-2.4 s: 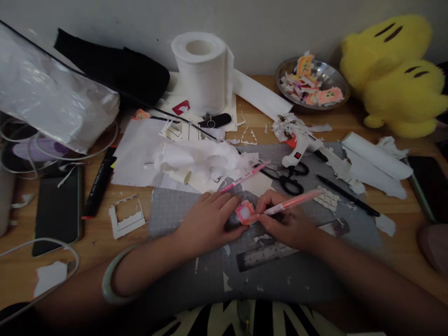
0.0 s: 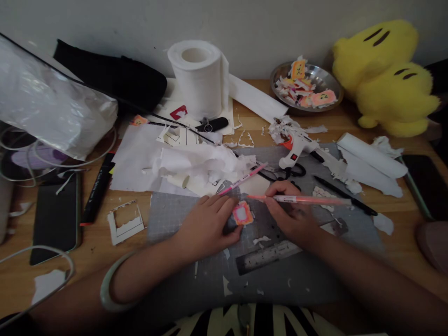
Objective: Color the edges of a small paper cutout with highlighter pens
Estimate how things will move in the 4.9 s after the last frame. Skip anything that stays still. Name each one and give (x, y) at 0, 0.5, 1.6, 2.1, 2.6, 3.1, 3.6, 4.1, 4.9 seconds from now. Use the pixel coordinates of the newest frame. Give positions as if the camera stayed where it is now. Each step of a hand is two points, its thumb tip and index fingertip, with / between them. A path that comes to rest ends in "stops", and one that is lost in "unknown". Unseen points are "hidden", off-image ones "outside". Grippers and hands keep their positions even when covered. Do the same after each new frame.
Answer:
orange highlighter pen: (300, 200) (290, 204) (284, 210) (282, 209) (284, 206) (288, 204) (290, 199) (288, 208) (294, 201)
right hand: (268, 201)/(269, 204) (261, 208)/(259, 207) (257, 218)/(257, 220) (257, 215)/(256, 216) (258, 212)/(257, 212) (260, 210)/(260, 211) (262, 208)/(262, 209) (265, 217)/(265, 218) (265, 209)/(264, 211)

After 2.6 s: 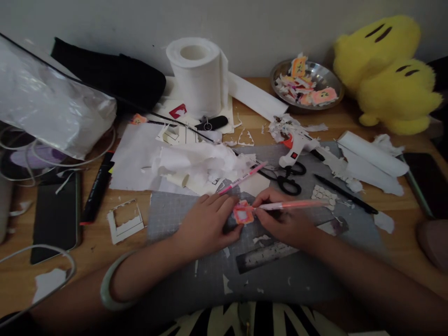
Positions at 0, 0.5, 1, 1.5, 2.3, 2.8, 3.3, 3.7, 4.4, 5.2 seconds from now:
orange highlighter pen: (284, 205) (289, 203) (291, 198) (289, 207) (294, 200) (296, 201) (292, 202) stops
right hand: (258, 211)/(258, 211) (260, 210)/(260, 210) (262, 207)/(263, 208) (265, 217)/(265, 217) (265, 209)/(264, 210) (266, 205)/(264, 206) (264, 204)/(261, 207) (262, 201)/(258, 202) (259, 207)/(258, 210) (261, 207)/(259, 210)

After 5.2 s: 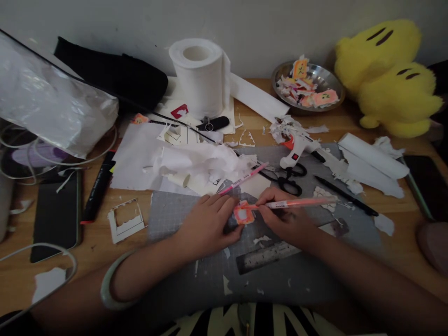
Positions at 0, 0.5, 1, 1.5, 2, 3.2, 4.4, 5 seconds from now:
orange highlighter pen: (290, 203) (284, 210) (285, 209) (285, 207) (291, 203) (271, 223) (282, 218) (315, 202)
left hand: (241, 225)/(238, 208) (240, 225)/(238, 209) (241, 225)/(238, 208) (241, 225)/(238, 208) (240, 226)/(238, 208) (239, 231)/(239, 211) (242, 229)/(240, 212) (246, 234)/(241, 202)
right hand: (261, 208)/(260, 211) (257, 219)/(256, 222) (258, 214)/(256, 217) (259, 217)/(259, 221) (264, 203)/(260, 205) (254, 226)/(253, 224) (258, 215)/(263, 210) (295, 187)/(290, 191)

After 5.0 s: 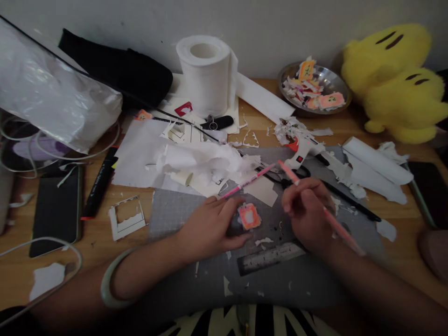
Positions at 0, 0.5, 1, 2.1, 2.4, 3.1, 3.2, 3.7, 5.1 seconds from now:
orange highlighter pen: (321, 206) (292, 225) (291, 218) (293, 187) (286, 201) (271, 229) (268, 230) (255, 221) (265, 196)
left hand: (248, 235)/(244, 203) (245, 233)/(237, 187) (241, 222)/(238, 192) (236, 219)/(234, 220) (238, 220)/(239, 207) (237, 229)/(244, 201) (240, 231)/(247, 207) (251, 239)/(241, 235) (188, 194)/(197, 174)
right hand: (301, 190)/(296, 194) (268, 216)/(257, 216) (268, 211)/(269, 214) (297, 180)/(297, 187) (281, 196)/(280, 198) (254, 237)/(262, 231) (252, 243)/(259, 234) (282, 215)/(278, 230) (283, 218)/(275, 209)

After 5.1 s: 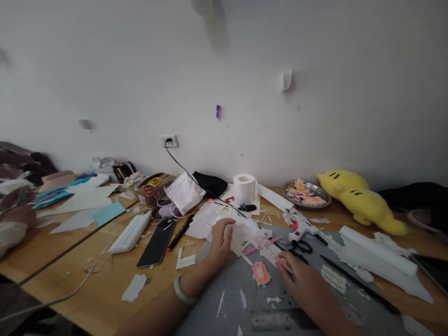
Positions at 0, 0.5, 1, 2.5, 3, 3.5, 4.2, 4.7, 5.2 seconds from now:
orange highlighter pen: (273, 258) (262, 256) stops
black fabric pouch: (211, 184) (211, 184) (211, 184) (208, 174) (207, 174) (209, 184) stops
crumpled white tissue: (242, 231) (242, 231) (242, 231) (242, 231) (242, 231) (238, 231) (236, 232) (229, 223) (229, 223)
left hand: (228, 228)/(232, 224) (213, 189)/(210, 185) unknown

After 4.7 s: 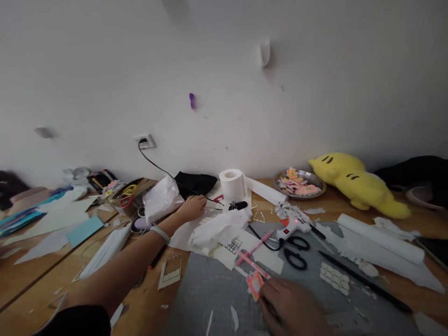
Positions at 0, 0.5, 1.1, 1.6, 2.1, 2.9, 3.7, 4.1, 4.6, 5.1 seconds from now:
small pink and orange paper cutout: (256, 285) (256, 285) (256, 285) (256, 285) (256, 285) (256, 285) (256, 285) (256, 281) (262, 301) (262, 304)
yellow highlighter pen: hidden hidden (224, 219) (291, 323) (297, 318) (291, 333) (295, 323) (296, 296) (302, 313) (301, 318)
left hand: (208, 211)/(208, 205) (203, 211)/(200, 206) (221, 223)/(223, 217) (261, 330)/(264, 317) (260, 318)/(261, 323) (256, 312)/(266, 304) (263, 327)/outside (261, 309)/(256, 287) (256, 303)/(254, 282) (256, 305)/(255, 282)
right hand: (268, 302)/(264, 309) (267, 303)/(263, 310) (261, 273)/(252, 296) (259, 310)/(269, 321) (262, 318)/(267, 317) (259, 292)/outside (263, 315)/outside (273, 286)/(272, 308) (272, 299)/(265, 291) (272, 307)/(271, 301)

